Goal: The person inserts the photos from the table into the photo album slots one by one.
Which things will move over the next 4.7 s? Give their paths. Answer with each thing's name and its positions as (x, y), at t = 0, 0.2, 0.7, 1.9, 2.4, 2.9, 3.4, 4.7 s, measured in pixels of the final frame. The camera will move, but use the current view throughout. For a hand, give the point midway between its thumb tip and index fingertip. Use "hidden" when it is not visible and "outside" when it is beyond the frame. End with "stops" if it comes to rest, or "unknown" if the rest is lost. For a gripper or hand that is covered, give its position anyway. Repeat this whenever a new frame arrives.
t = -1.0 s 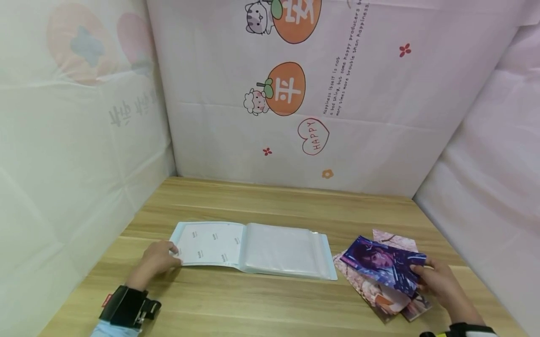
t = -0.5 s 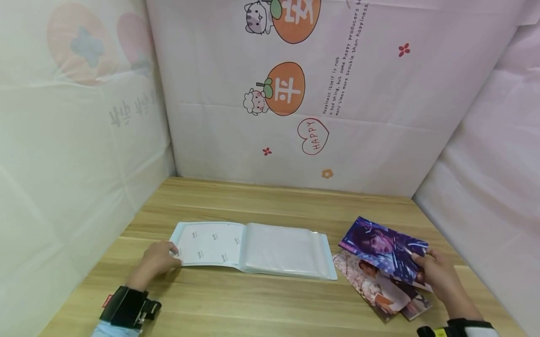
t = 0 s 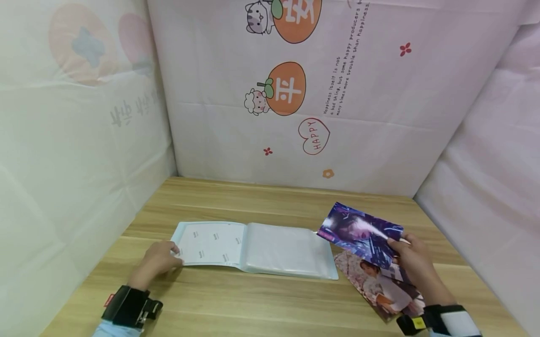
purple portrait photo: (360, 234) (348, 235) (318, 238) (269, 242) (265, 242) (263, 241) (261, 239) (259, 238)
right hand: (396, 237) (383, 236) (351, 234) (299, 232) (298, 232) (297, 231) (294, 226) (292, 226)

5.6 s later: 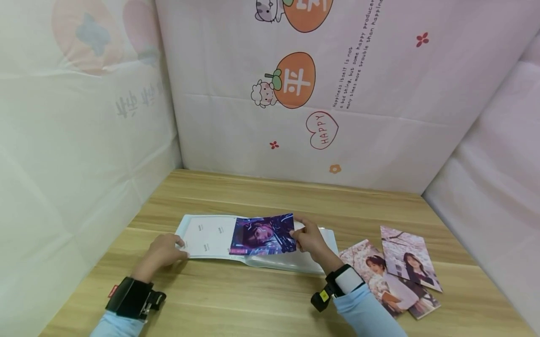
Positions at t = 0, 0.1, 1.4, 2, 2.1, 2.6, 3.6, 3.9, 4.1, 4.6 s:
purple portrait photo: (263, 235) (261, 235) (245, 235) (235, 235) (233, 235) (227, 234) (215, 233) stops
right hand: (297, 224) (296, 227) (280, 232) (271, 234) (269, 234) (264, 236) (250, 233) stops

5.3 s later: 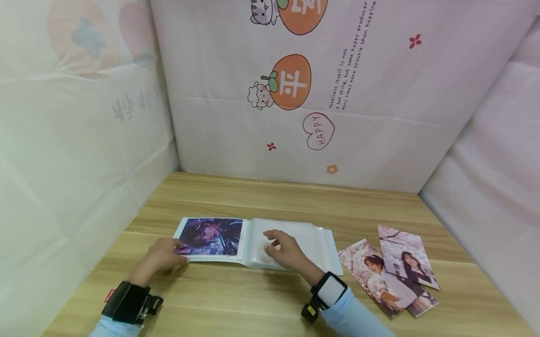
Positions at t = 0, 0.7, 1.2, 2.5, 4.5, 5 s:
photo of woman in dark blazer under cherry blossoms: (407, 256) (407, 256) (407, 256) (407, 256) hidden (384, 236)
left hand: (190, 255) (190, 255) (202, 246) (238, 257) stops
right hand: (270, 240) (317, 255) (317, 256) (343, 241) unknown

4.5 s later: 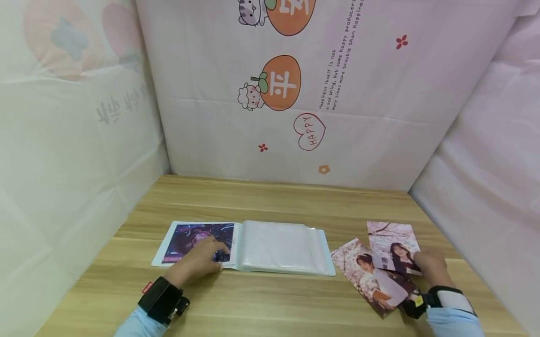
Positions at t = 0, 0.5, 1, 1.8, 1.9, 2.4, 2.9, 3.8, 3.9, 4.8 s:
photo of woman in dark blazer under cherry blossoms: hidden (375, 235) (342, 228) (291, 237) (286, 239) (268, 258) (266, 258) (253, 256) (253, 256) (204, 231)
left hand: (230, 262) (231, 261) (231, 261) (239, 242) (239, 238) (240, 243) (237, 244) (226, 243) (226, 243) (176, 228)

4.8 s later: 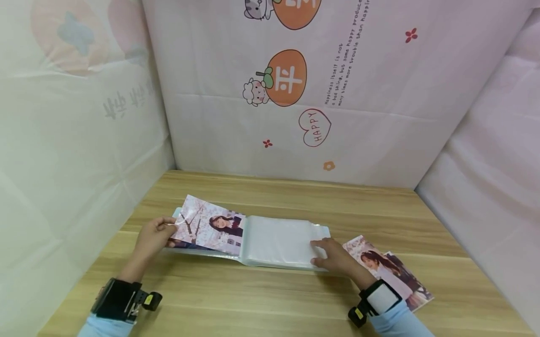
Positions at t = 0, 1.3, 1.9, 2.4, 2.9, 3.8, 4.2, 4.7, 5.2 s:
photo of woman in dark blazer under cherry blossoms: (209, 227) (219, 228) (223, 231) (228, 231) (233, 231) (245, 233) (250, 233) (257, 235) (263, 236)
left hand: (182, 224) (194, 226) (196, 225) (200, 224) (207, 225) (220, 230) (224, 233) (230, 235) (237, 237)

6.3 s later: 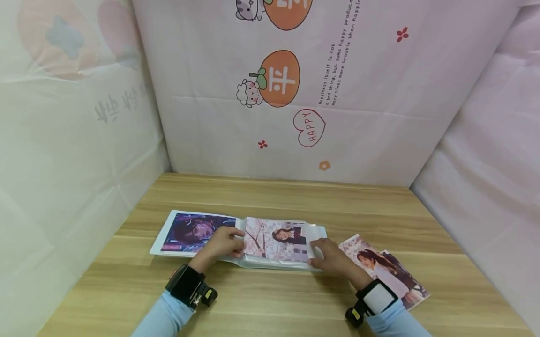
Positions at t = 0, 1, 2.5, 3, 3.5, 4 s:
photo of woman in dark blazer under cherry blossoms: (276, 240) (279, 240) (272, 242) (271, 243) (268, 216) (261, 212)
clear plastic album page: (276, 241) (276, 241) (276, 241) (271, 243) (268, 217) (261, 213)
left hand: (250, 240) (253, 240) (261, 262) (257, 259) (258, 243) (257, 233)

